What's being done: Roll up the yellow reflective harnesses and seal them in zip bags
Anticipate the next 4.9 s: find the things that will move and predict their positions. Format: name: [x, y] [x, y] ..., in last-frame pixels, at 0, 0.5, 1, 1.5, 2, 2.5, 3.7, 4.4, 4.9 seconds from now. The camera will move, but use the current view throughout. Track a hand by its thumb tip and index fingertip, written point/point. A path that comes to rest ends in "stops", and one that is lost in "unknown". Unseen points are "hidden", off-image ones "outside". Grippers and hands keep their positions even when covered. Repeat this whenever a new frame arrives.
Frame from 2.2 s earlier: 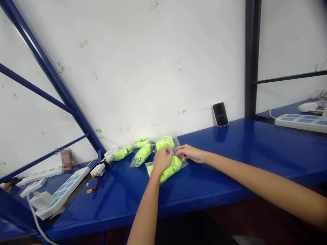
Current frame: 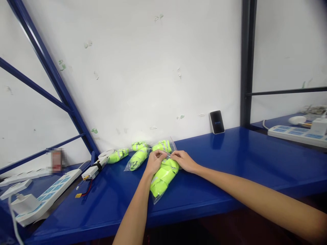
right hand: [170, 156]/[170, 161] [170, 158]/[172, 163] [170, 157]/[170, 162] [173, 158]/[177, 163] [173, 156]/[174, 160] [172, 157]/[174, 161] [173, 157]/[174, 160] [171, 151]/[179, 161] [169, 154]/[176, 165]

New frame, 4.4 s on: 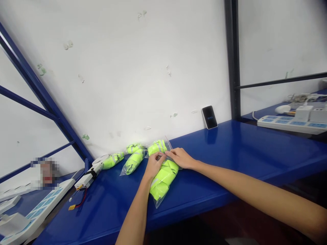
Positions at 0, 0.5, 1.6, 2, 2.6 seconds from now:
right hand: [165, 152]/[174, 161] [164, 155]/[171, 165] [171, 156]/[174, 159] [173, 162]/[179, 163] [174, 163]/[176, 164]

